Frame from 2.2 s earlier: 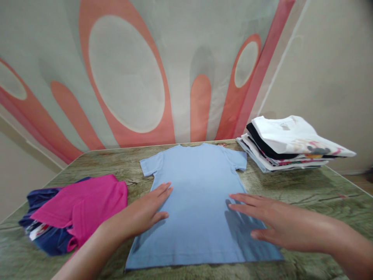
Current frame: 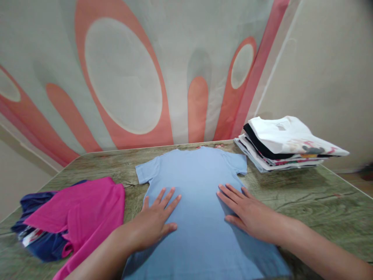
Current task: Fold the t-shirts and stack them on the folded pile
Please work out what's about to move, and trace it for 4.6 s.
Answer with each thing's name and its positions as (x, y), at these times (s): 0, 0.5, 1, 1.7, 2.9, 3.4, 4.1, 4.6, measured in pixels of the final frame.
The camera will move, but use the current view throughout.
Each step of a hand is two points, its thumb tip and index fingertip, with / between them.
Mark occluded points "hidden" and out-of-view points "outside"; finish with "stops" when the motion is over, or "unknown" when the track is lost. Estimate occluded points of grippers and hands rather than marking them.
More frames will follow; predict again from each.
left hand: (174, 226)/(181, 199) (176, 210)/(180, 191) (186, 159)/(184, 158) (186, 161)/(186, 154) (180, 159)/(175, 153) (180, 158)/(176, 152) (181, 159)/(177, 152) (188, 162)/(190, 155)
right hand: (229, 216)/(218, 195) (226, 204)/(217, 188) unknown

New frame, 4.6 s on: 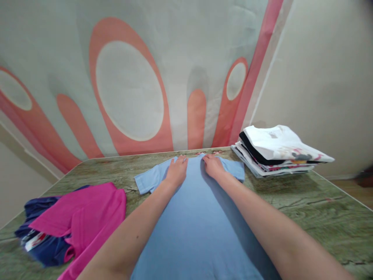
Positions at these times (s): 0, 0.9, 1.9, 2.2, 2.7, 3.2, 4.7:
left hand: (187, 167)/(189, 161) (186, 230)/(192, 209) outside (201, 186)/(207, 174) (209, 177)/(212, 169) (214, 177)/(217, 169) outside
right hand: (205, 163)/(201, 159) (212, 233)/(203, 208) (205, 177)/(200, 169) (205, 176)/(201, 169) (245, 250)/(224, 223) outside outside/(205, 272)

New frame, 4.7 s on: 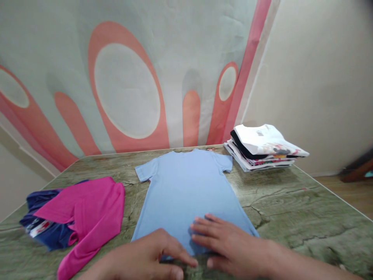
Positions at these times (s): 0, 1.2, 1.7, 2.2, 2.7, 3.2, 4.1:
light blue t-shirt: (190, 196) (189, 197) (190, 195) (187, 194) (178, 199) (177, 197) (186, 198)
left hand: (184, 272)/(199, 259) (228, 217)/(239, 215) (238, 212)/(239, 215) (221, 211)/(225, 213) (200, 223)/(202, 225) (198, 228)/(199, 229) (184, 158)/(181, 158)
right hand: (212, 268)/(194, 245) (225, 157)/(220, 153) (224, 157)/(226, 157) (217, 150)/(217, 147) (188, 156)/(188, 152) (187, 152)/(188, 149) (207, 193)/(202, 197)

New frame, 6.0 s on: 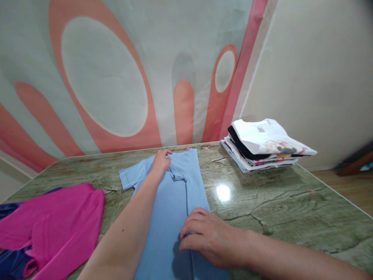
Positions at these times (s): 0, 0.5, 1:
left hand: (169, 158)/(173, 153) (199, 169)/(198, 159) (201, 171)/(199, 161)
right hand: (195, 243)/(184, 249) (202, 206)/(195, 194) (196, 248)/(187, 210)

